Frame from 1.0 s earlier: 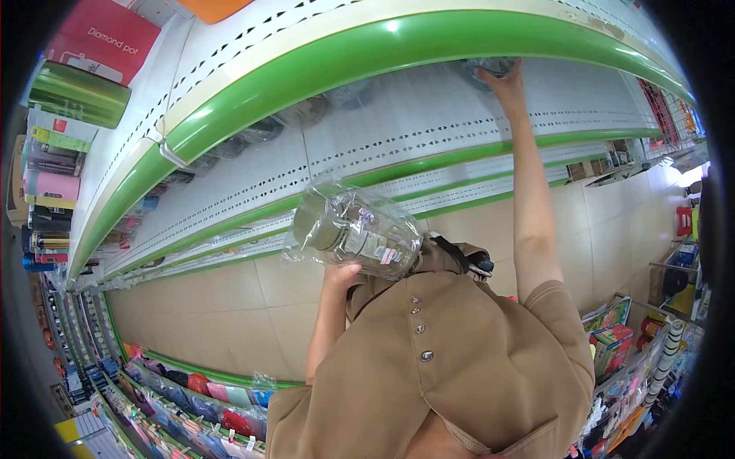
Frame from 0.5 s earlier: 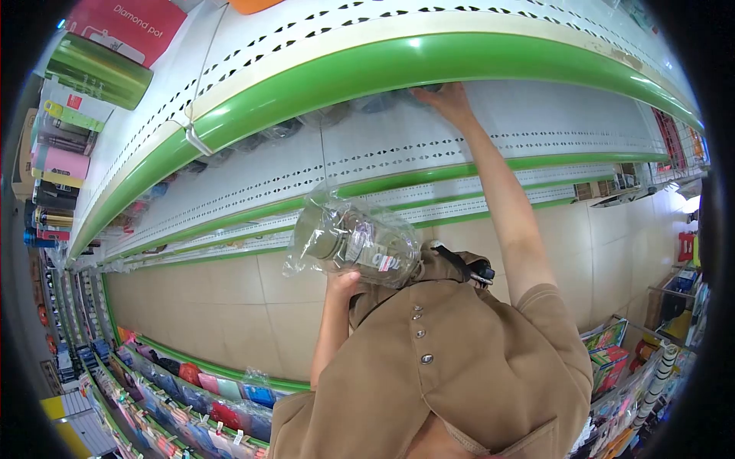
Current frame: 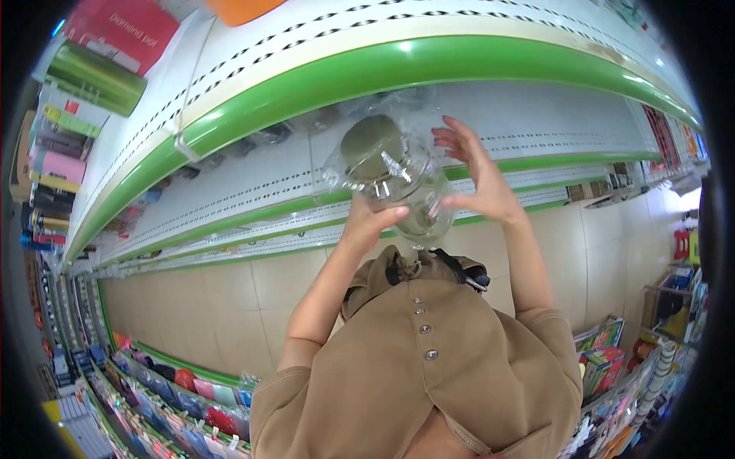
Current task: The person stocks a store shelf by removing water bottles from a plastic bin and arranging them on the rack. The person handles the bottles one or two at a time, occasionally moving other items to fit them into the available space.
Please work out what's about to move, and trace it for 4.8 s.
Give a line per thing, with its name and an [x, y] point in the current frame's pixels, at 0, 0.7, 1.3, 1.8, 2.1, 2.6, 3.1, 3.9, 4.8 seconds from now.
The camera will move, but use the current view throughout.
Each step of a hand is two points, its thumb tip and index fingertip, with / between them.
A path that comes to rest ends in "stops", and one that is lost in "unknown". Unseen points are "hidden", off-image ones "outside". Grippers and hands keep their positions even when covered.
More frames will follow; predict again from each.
wrapped clear bottle with olive lid: [396, 178] [468, 100] [459, 64] [453, 68] stops
tall black bottle in plastic wrap: hidden hidden hidden hidden hidden [474, 398] [474, 398] [484, 398] [547, 349]
wrapped clear bottle with dark green lid: hidden hidden hidden hidden hidden [509, 385] [509, 385] [509, 385] [504, 370]
left hand: [402, 208]/[388, 172] [426, 205]/[411, 162] [356, 238]/[348, 215] [307, 172]/[304, 152] [319, 136]/[318, 119] [442, 242]/[450, 228] [521, 355]/[530, 350] [526, 376]/[531, 373] [538, 367]/[540, 341]
right hand: [440, 195]/[454, 115] [458, 93]/[478, 67] [450, 91]/[486, 64] [445, 156]/[479, 128] [461, 234]/[494, 212] [499, 322]/[525, 321] [487, 389]/[478, 397] [488, 393]/[475, 394] [507, 362]/[487, 371]

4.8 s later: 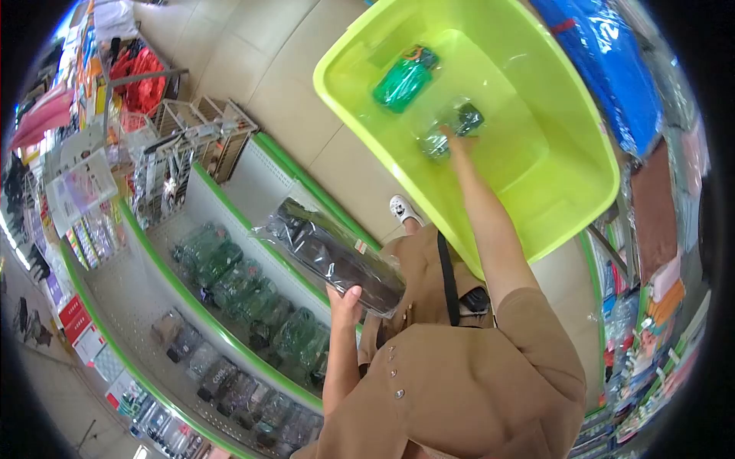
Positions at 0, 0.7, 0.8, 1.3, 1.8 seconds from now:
tall black bottle in plastic wrap: [335, 257] [317, 286] [308, 295] [260, 361] [263, 393]
wrapped clear bottle with dark green lid: [450, 129] [451, 130] [412, 147] [198, 350] [190, 384]
left hand: [356, 287]/[339, 259] [339, 322]/[325, 286] [334, 328]/[321, 291] [296, 376]/[279, 351] [289, 394]/[275, 380]
right hand: [439, 126]/[471, 134] [476, 133]/[462, 109] [451, 150]/[433, 115] [232, 337]/[209, 297] [217, 377]/[191, 355]

